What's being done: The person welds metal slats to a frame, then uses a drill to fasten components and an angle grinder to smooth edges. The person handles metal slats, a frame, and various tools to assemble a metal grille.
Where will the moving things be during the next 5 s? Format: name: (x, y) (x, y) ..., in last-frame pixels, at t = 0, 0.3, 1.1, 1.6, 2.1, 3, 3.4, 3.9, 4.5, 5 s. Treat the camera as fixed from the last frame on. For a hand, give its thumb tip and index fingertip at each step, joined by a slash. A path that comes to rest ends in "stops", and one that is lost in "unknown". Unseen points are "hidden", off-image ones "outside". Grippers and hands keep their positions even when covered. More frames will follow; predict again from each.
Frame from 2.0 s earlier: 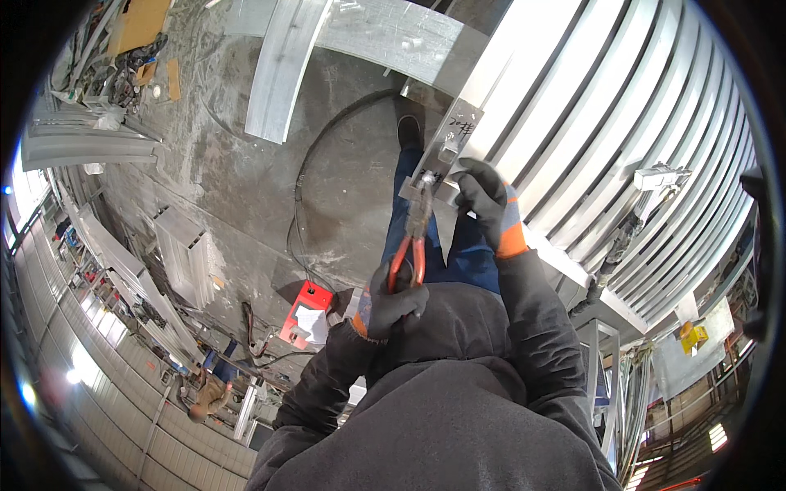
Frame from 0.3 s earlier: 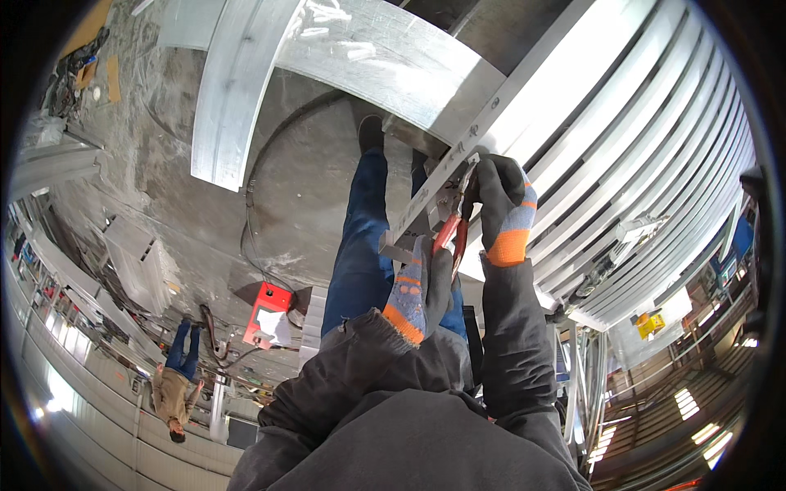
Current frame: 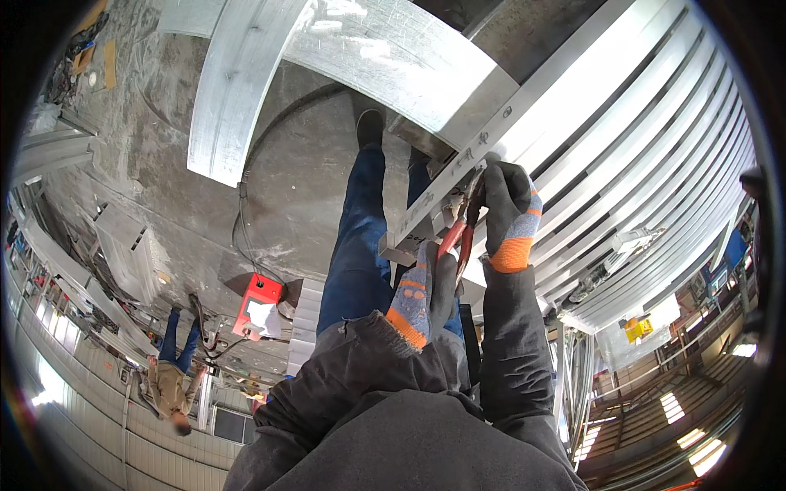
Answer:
red-handled pliers: (468, 221) (468, 221) (468, 218) (457, 216) (440, 208) (434, 210) (431, 208) (454, 219) (435, 211) (457, 219)
silver laser welding gun: (631, 244) (631, 244) (631, 244) (631, 244) (619, 233) (535, 275) (539, 273) (524, 274) (519, 276) (519, 280)
left hand: (431, 268)/(444, 264) (454, 264)/(456, 269) (441, 261)/(450, 253) (442, 247)/(451, 253) (425, 243)/(421, 260) (421, 289)/(420, 257) (413, 296)/(417, 255) (443, 295)/(438, 272) (411, 281)/(425, 269) (444, 288)/(451, 252)
right hand: (493, 169)/(485, 165) (494, 169)/(485, 170) (495, 167)/(486, 167) (574, 240)/(586, 235) (593, 250)/(607, 255) (514, 312)/(463, 323) (519, 310)/(462, 320) (498, 315)/(461, 296) (493, 321)/(451, 300) (498, 321)/(451, 313)

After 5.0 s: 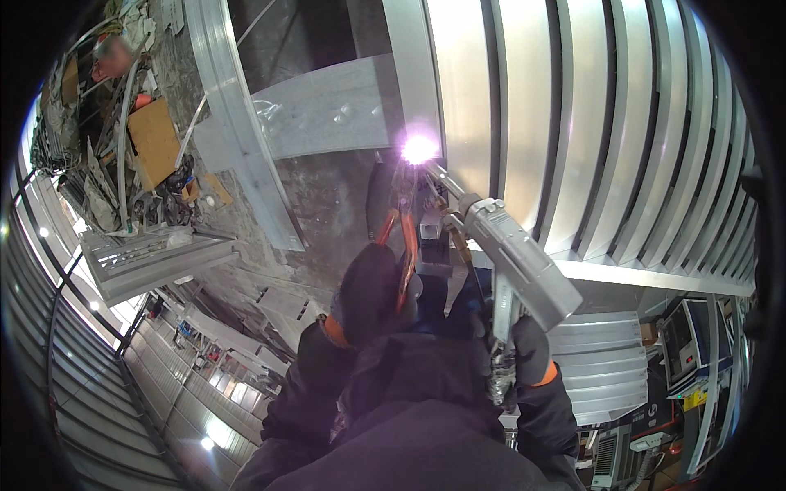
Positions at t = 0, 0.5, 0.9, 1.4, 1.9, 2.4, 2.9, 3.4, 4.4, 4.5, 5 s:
red-handled pliers: (400, 214) (376, 212) (405, 215) (244, 100) (276, 44) stops
silver laser welding gun: (512, 253) (571, 256) (524, 242) (500, 260) (495, 267) (497, 271) (358, 287) (316, 241) (318, 233) (318, 233) (310, 242)
metal positioning jig with black markings: (431, 206) (431, 206) (423, 213) (278, 121) (289, 61) (288, 60) (287, 63) (286, 69) (279, 72) stops
left hand: (418, 287)/(413, 247) (433, 252)/(406, 240) (433, 237)/(421, 235) (278, 124)/(267, 129) (288, 64)/(269, 64) (280, 72)/(267, 66) (286, 69)/(271, 63) (293, 75)/(277, 57) (299, 64)/(276, 59) (299, 64)/(275, 58) (302, 61)/(271, 54)
right hand: (533, 316)/(486, 315) (598, 321)/(543, 271) (562, 296)/(503, 261) (537, 309)/(485, 271) (525, 316)/(479, 274) (516, 313)/(473, 291) (371, 335)/(393, 293) (330, 281)/(361, 255) (333, 272)/(359, 249) (333, 272)/(359, 248) (326, 276)/(352, 252)

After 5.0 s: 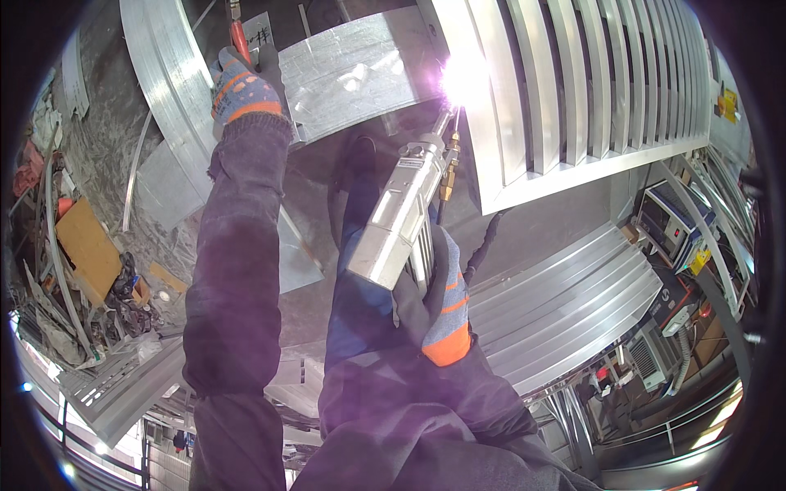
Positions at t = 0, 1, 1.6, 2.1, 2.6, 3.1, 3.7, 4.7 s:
red-handled pliers: (237, 29) (236, 30) (235, 30) (234, 32) (229, 44) (257, 111) (623, 147) (657, 149)
silver laser welding gun: (402, 209) (410, 218) (404, 209) (405, 215) (480, 272) (544, 298) (606, 274) (683, 72)
metal positioning jig with black markings: (260, 47) (261, 48) (259, 47) (258, 48) (250, 55) (259, 53) (264, 95) (264, 95)
left hand: (271, 47)/(225, 53) (252, 67)/(235, 56) (267, 51)/(226, 57) (268, 50)/(228, 57) (250, 68)/(225, 61) (294, 115)/(260, 117) (625, 167)/(613, 160) (660, 184)/(658, 171)
right hand: (400, 271)/(422, 227) (408, 285)/(439, 230) (404, 275)/(427, 224) (403, 278)/(432, 230) (484, 330)/(493, 303) (530, 315)/(535, 305) (598, 286)/(596, 281) (689, 92)/(690, 86)

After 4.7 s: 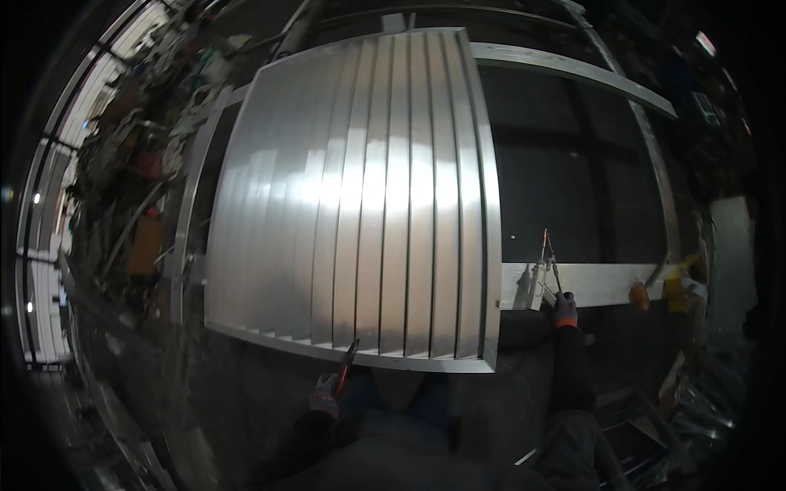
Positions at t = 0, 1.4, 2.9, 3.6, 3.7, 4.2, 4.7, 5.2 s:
red-handled pliers: (348, 361) (577, 286) hidden hidden hidden hidden hidden hidden
silver laser welding gun: (543, 282) (527, 295) stops
left hand: (335, 388)/(338, 378) (345, 416)/(342, 412) (187, 486)/(177, 486) (165, 445)/(155, 443) (159, 433)/(149, 430) (268, 399)/(270, 392) (277, 381)/(275, 373) (276, 373)/(279, 371)
right hand: (549, 309)/(556, 298) (574, 296)/(582, 293) (403, 422)/(412, 424) (322, 432)/(326, 435) (333, 419)/(336, 422) (358, 299)/(363, 283) (331, 250)/(339, 236) (289, 324)/(289, 309)

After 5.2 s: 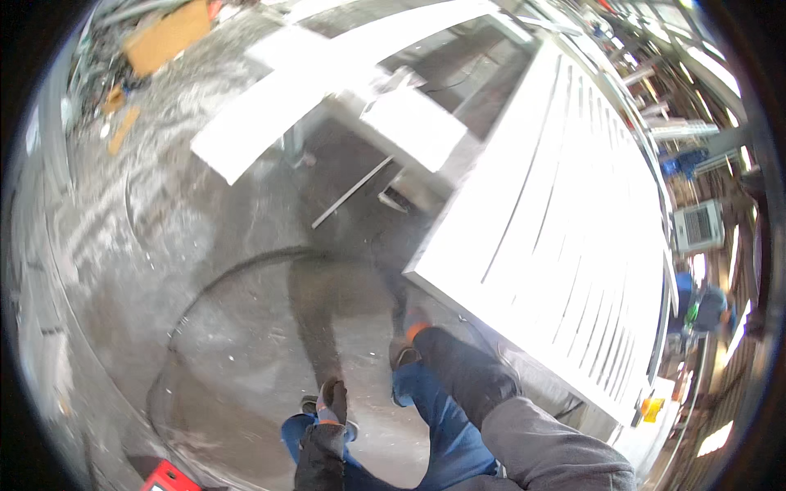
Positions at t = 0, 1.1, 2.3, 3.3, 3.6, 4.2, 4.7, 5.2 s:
blue electric drill: hidden (388, 342) (362, 358) (352, 364) (350, 367) (351, 367) (355, 368) (341, 381)
left hand: (335, 383)/(333, 377) (331, 224)/(338, 234) (529, 125)/(518, 124) unknown
right hand: (396, 310)/(406, 288) (332, 401)/(333, 367) (293, 364)/(301, 356) (308, 364)/(332, 362) (323, 371)/(347, 374) (325, 373)/(351, 373) (329, 368)/(359, 376) (314, 381)/(340, 382)

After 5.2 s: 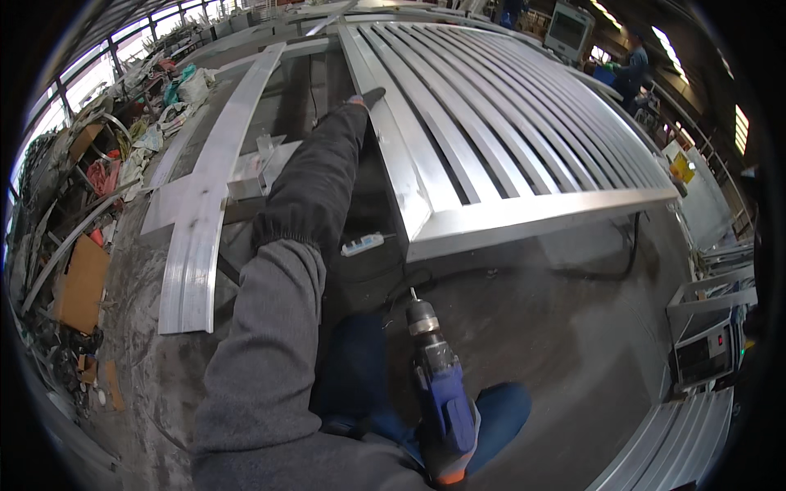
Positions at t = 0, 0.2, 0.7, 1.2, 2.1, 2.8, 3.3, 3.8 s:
blue electric drill: (441, 381) (443, 379) (440, 400) (492, 394) (310, 365) (290, 376) (297, 277) (298, 256)
right hand: (428, 413)/(447, 392) (423, 430)/(434, 406) (427, 457)/(438, 432) (471, 456)/(487, 427) (246, 380)/(290, 389) (235, 377)/(263, 378) (241, 272)/(269, 258) (245, 247)/(273, 227)

